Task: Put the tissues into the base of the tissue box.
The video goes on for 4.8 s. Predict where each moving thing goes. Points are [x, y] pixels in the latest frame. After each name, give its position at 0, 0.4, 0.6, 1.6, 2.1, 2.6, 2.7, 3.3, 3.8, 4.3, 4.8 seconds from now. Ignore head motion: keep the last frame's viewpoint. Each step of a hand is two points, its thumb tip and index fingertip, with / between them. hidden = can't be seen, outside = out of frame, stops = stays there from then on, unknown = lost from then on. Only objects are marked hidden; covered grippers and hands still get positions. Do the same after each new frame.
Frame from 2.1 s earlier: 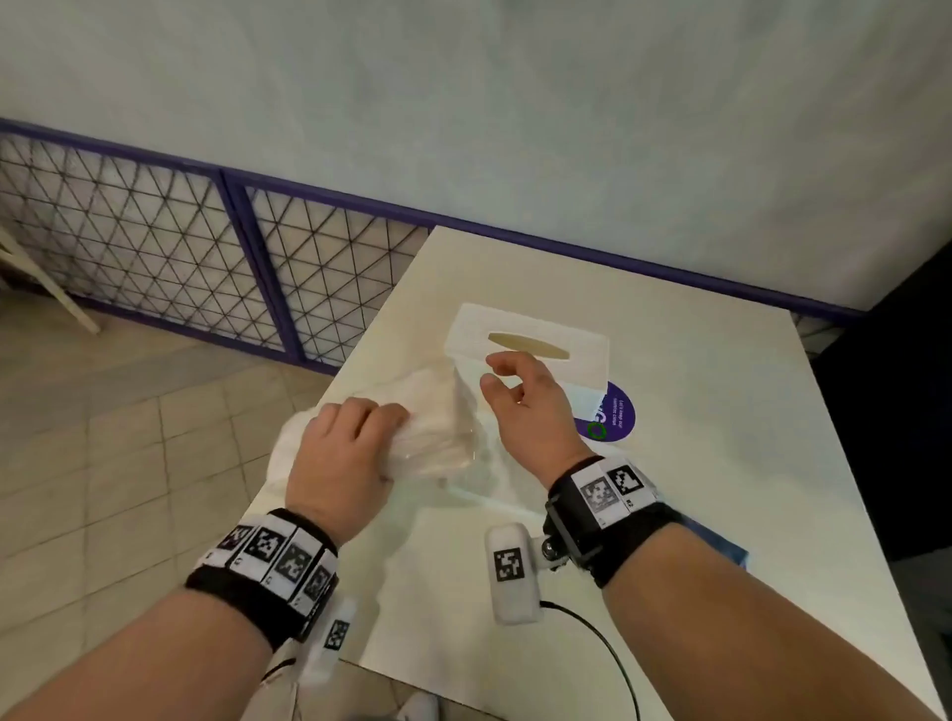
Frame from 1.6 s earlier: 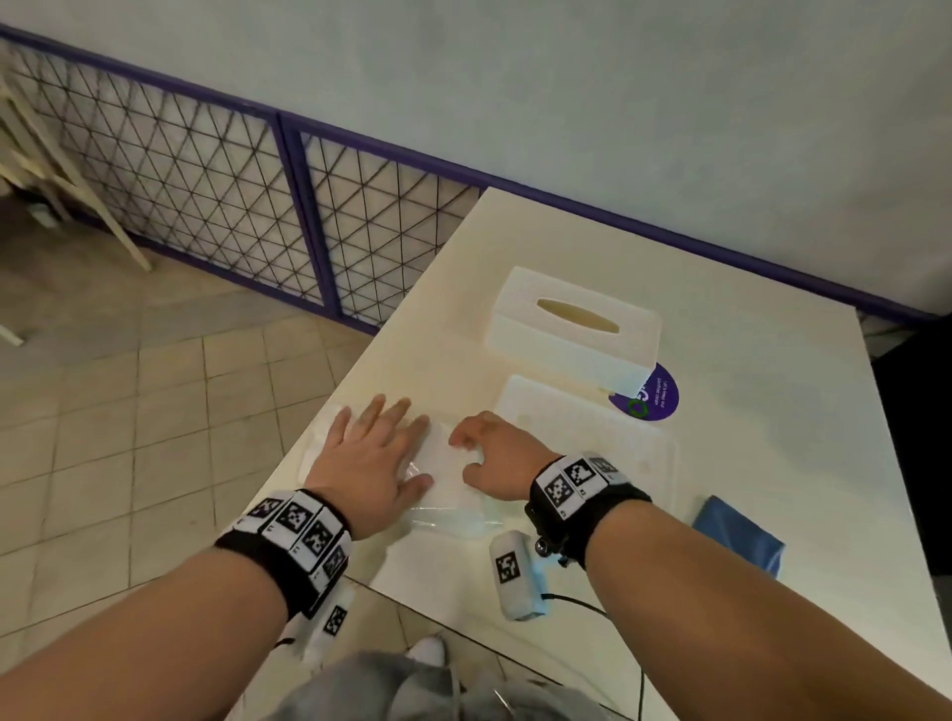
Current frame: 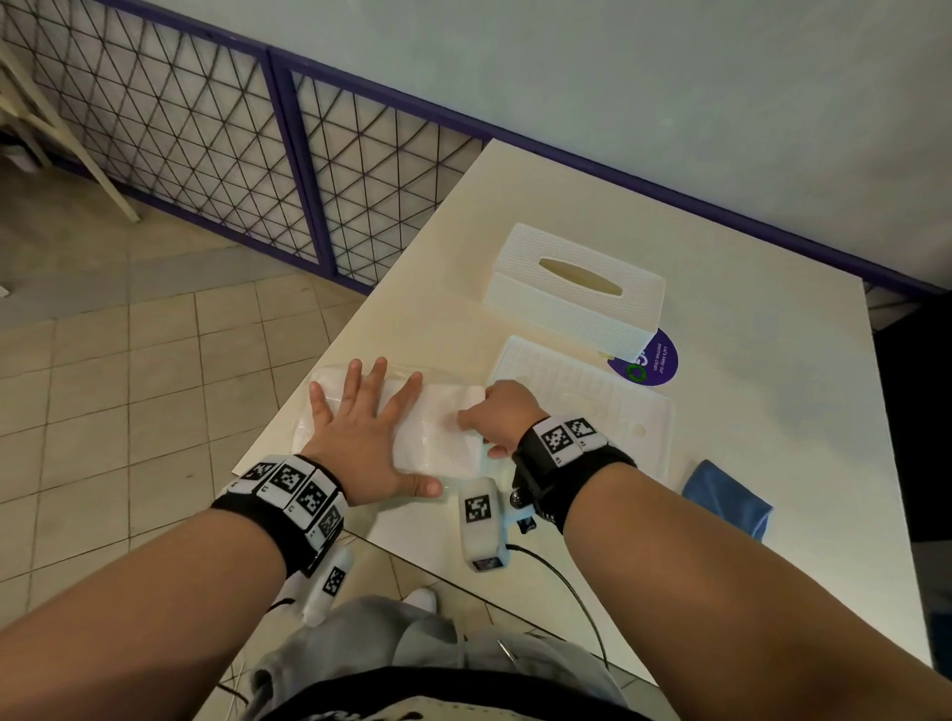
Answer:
clear plastic tissue bag: [396, 428] [395, 411] [398, 421] [397, 392] [397, 392] [397, 392] [397, 392] [397, 392] [397, 392] [455, 406] [417, 427]
stack of white tissues: [440, 428] [466, 400] [525, 381] [626, 380] [623, 383] [657, 404] [658, 396] [663, 396] [645, 413] [660, 424] [660, 424]
stack of white tissues: hidden hidden hidden hidden hidden hidden hidden hidden hidden [470, 413] [438, 424]
left hand: [447, 487]/[413, 372] [446, 464]/[397, 367] [449, 466]/[397, 378] [541, 385]/[549, 354] [537, 398]/[547, 373] [577, 415]/[582, 387] [574, 411]/[581, 374] [590, 401]/[582, 371] [582, 394]/[553, 364] [453, 452]/[451, 347] [430, 488]/[421, 359]
right hand: [451, 422]/[470, 416] [495, 367]/[513, 360] [568, 338]/[582, 320] [631, 426]/[659, 395] [637, 432]/[707, 370] [668, 452]/[696, 400] [662, 444]/[688, 406] [673, 431]/[694, 411] [670, 429]/[701, 413] [530, 390]/[514, 384] [451, 410]/[452, 379]

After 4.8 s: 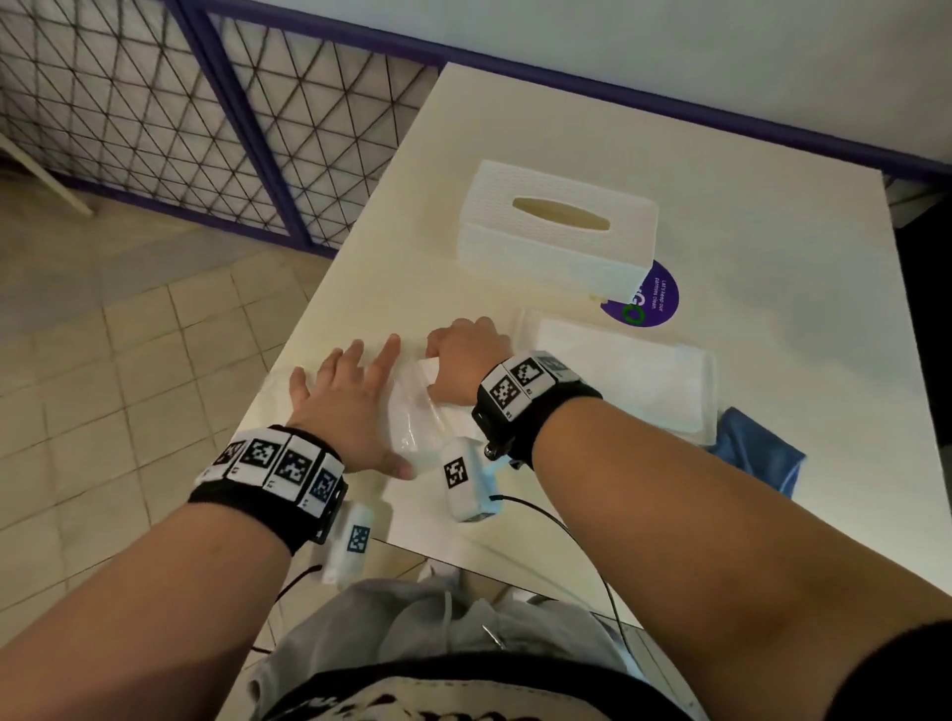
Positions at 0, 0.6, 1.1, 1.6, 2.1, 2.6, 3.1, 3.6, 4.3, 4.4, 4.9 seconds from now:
clear plastic tissue bag: [390, 413] [390, 402] [385, 384] [385, 384] [385, 384] [385, 384] [446, 401] [387, 412] [395, 389] [404, 384] [419, 379]
stack of white tissues: [419, 401] [452, 370] [649, 278] [661, 357] [664, 334] [644, 366] [662, 385] stops
stack of white tissues: hidden hidden hidden hidden hidden hidden [449, 396] [413, 404] [441, 369] [454, 360] [531, 295]
left hand: [419, 472]/[390, 333] [423, 467]/[381, 330] [555, 301]/[488, 229] [567, 357]/[578, 326] [580, 326]/[559, 296] [570, 337]/[531, 297] [427, 444]/[426, 315] [413, 471]/[390, 331] [421, 461]/[383, 324] [429, 455]/[387, 319] [429, 450]/[359, 332]
right hand: [432, 385]/[430, 350] [474, 323]/[486, 298] [718, 264]/[730, 242] [700, 392]/[721, 357] [706, 347]/[739, 311] [694, 361]/[737, 335] [518, 355]/[497, 348] [427, 406]/[428, 363] [458, 340]/[476, 316] [469, 332]/[489, 307] [544, 244]/[547, 220]

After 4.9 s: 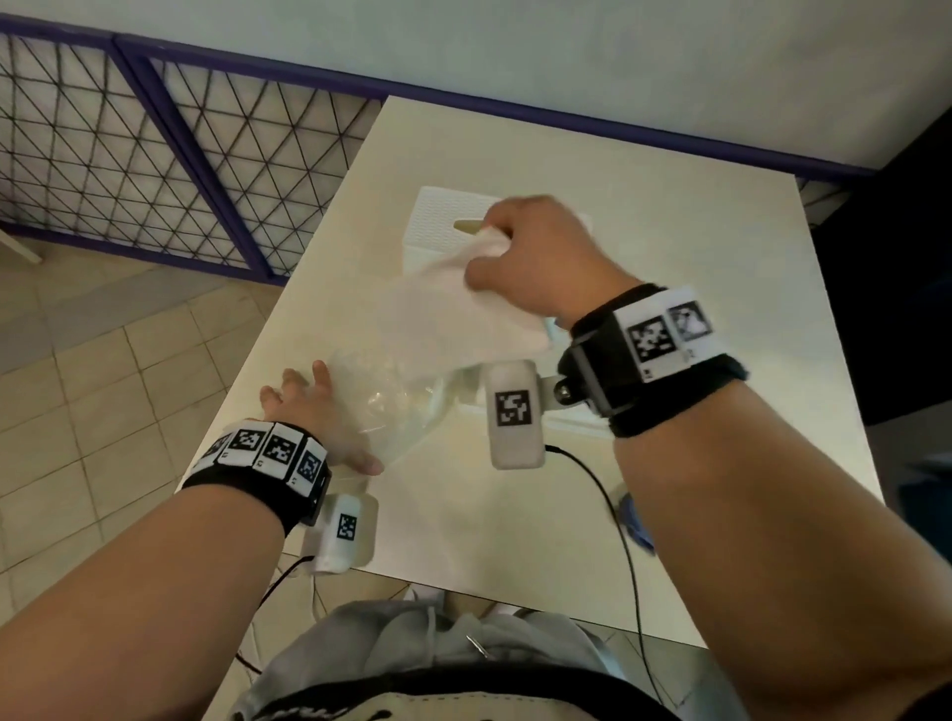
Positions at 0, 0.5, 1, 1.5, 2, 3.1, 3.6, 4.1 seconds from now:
clear plastic tissue bag: [364, 401] [367, 343] [364, 368] stops
stack of white tissues: [458, 312] [596, 289] [618, 321] [610, 357] [612, 353] [624, 350] [623, 343] [624, 353]
left hand: [385, 470]/[310, 360] [410, 370]/[312, 307] [551, 327]/[526, 294] [542, 378]/[528, 329] [522, 370]/[518, 304] [526, 370]/[546, 326] [533, 371]/[552, 318] [534, 375]/[556, 319]
right hand: [467, 264]/[470, 241] [644, 264]/[649, 249] [673, 304]/[694, 290] [639, 392]/[668, 344] [651, 382]/[685, 304] [640, 373]/[641, 333] [636, 383]/[636, 362] [626, 385]/[628, 328]

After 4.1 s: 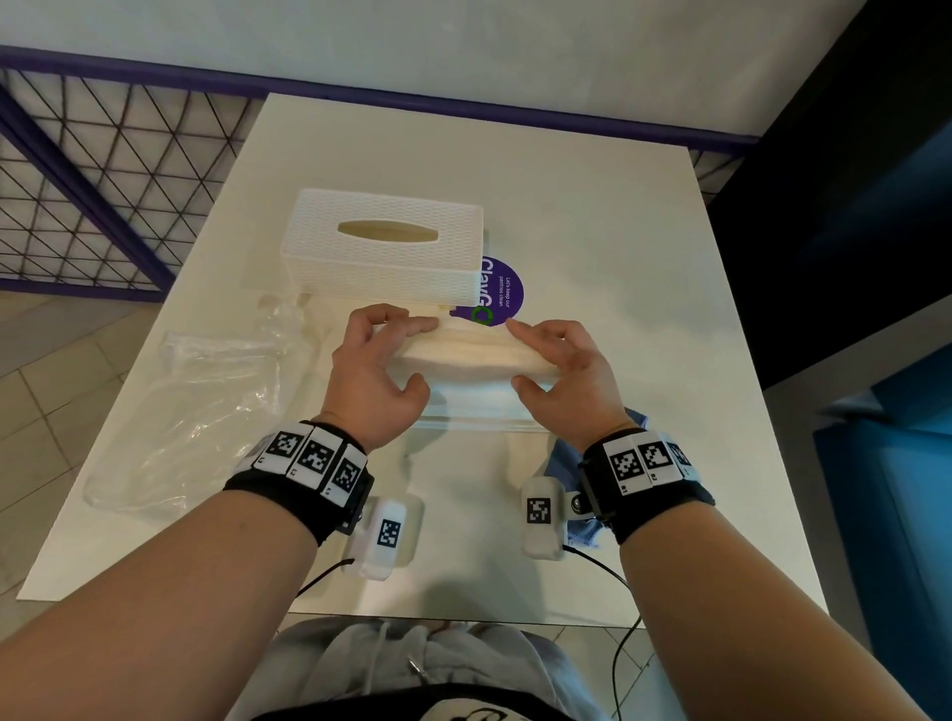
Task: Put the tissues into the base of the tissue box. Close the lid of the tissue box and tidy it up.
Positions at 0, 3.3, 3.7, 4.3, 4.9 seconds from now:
stack of white tissues: [469, 354] [444, 345] stops
white slotted tissue box lid: [385, 245] hidden [469, 362] [446, 358] [450, 360]

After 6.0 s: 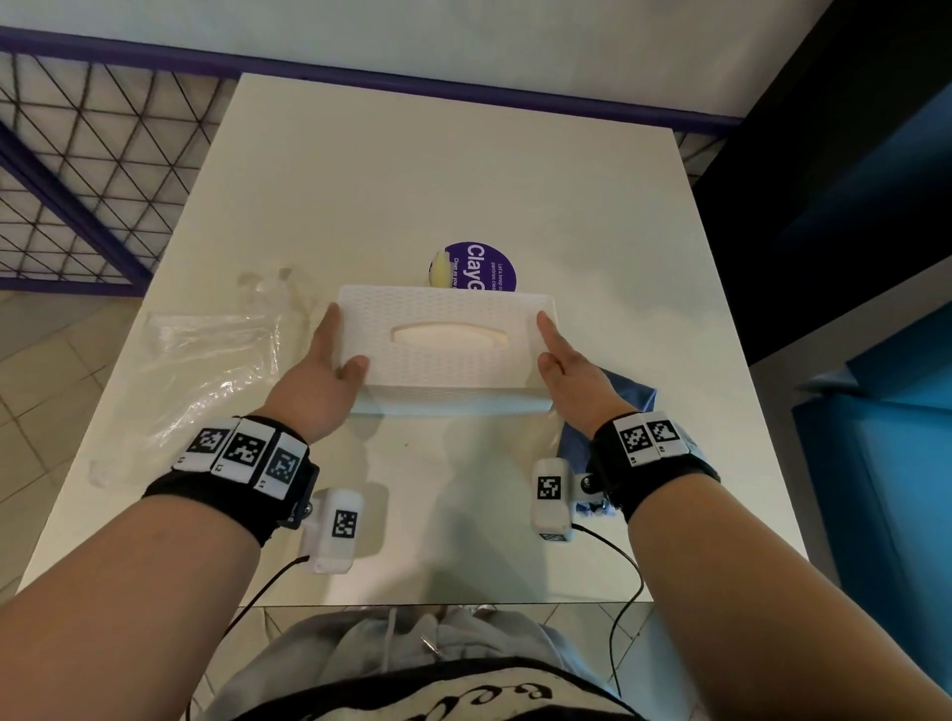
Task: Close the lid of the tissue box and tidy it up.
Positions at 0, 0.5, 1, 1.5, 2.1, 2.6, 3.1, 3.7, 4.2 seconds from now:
stack of white tissues: [449, 336] [449, 336] [449, 336] [449, 336] [449, 336] [437, 325] [443, 324] [453, 322] [463, 284]
white slotted tissue box lid: [446, 349] [451, 346] [445, 348] [448, 347] [444, 339] [442, 340] [444, 344] [453, 335] [464, 299]
left hand: [360, 355]/[335, 309] [363, 355]/[355, 308] [368, 346]/[363, 297] [396, 341]/[381, 297] [395, 342]/[382, 296] [395, 342]/[382, 296] [392, 338]/[382, 295] [376, 349]/[362, 305] [392, 310]/[376, 268]
right hand: [546, 355]/[544, 311] [548, 368]/[543, 314] [508, 350]/[525, 308] [487, 345]/[494, 311] [437, 338]/[448, 331] [449, 318]/[452, 313] [486, 307]/[490, 291] [539, 357]/[540, 315] [551, 322]/[551, 276]

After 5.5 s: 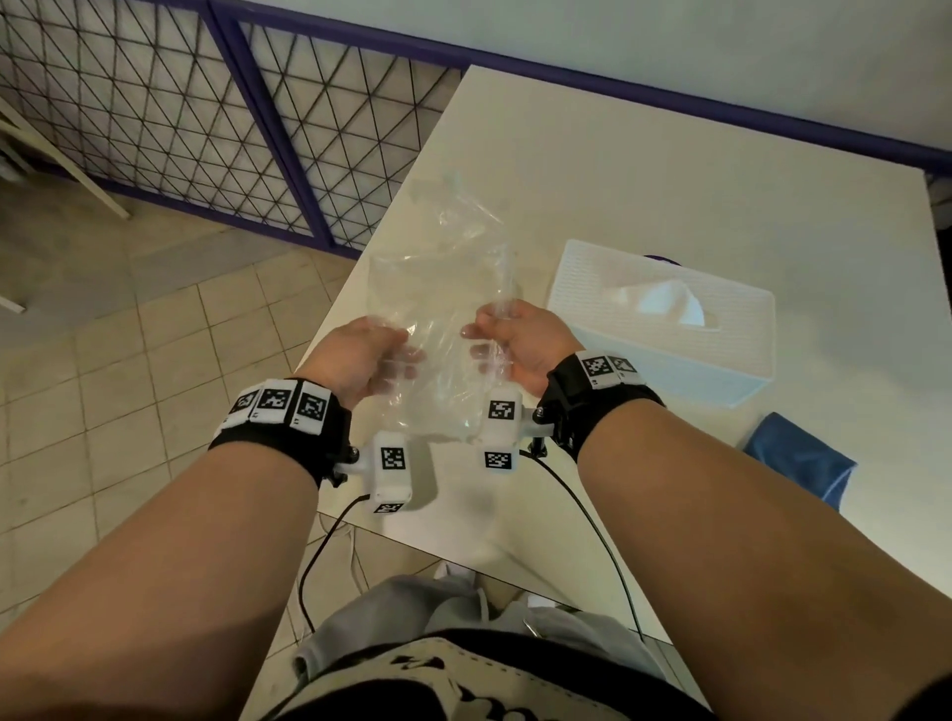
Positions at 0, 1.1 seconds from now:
clear plastic tissue bag: [442, 330] [565, 360]
left hand: [406, 336]/[402, 337] [475, 290]/[495, 296]
right hand: [474, 322]/[478, 318] [617, 363]/[611, 343]

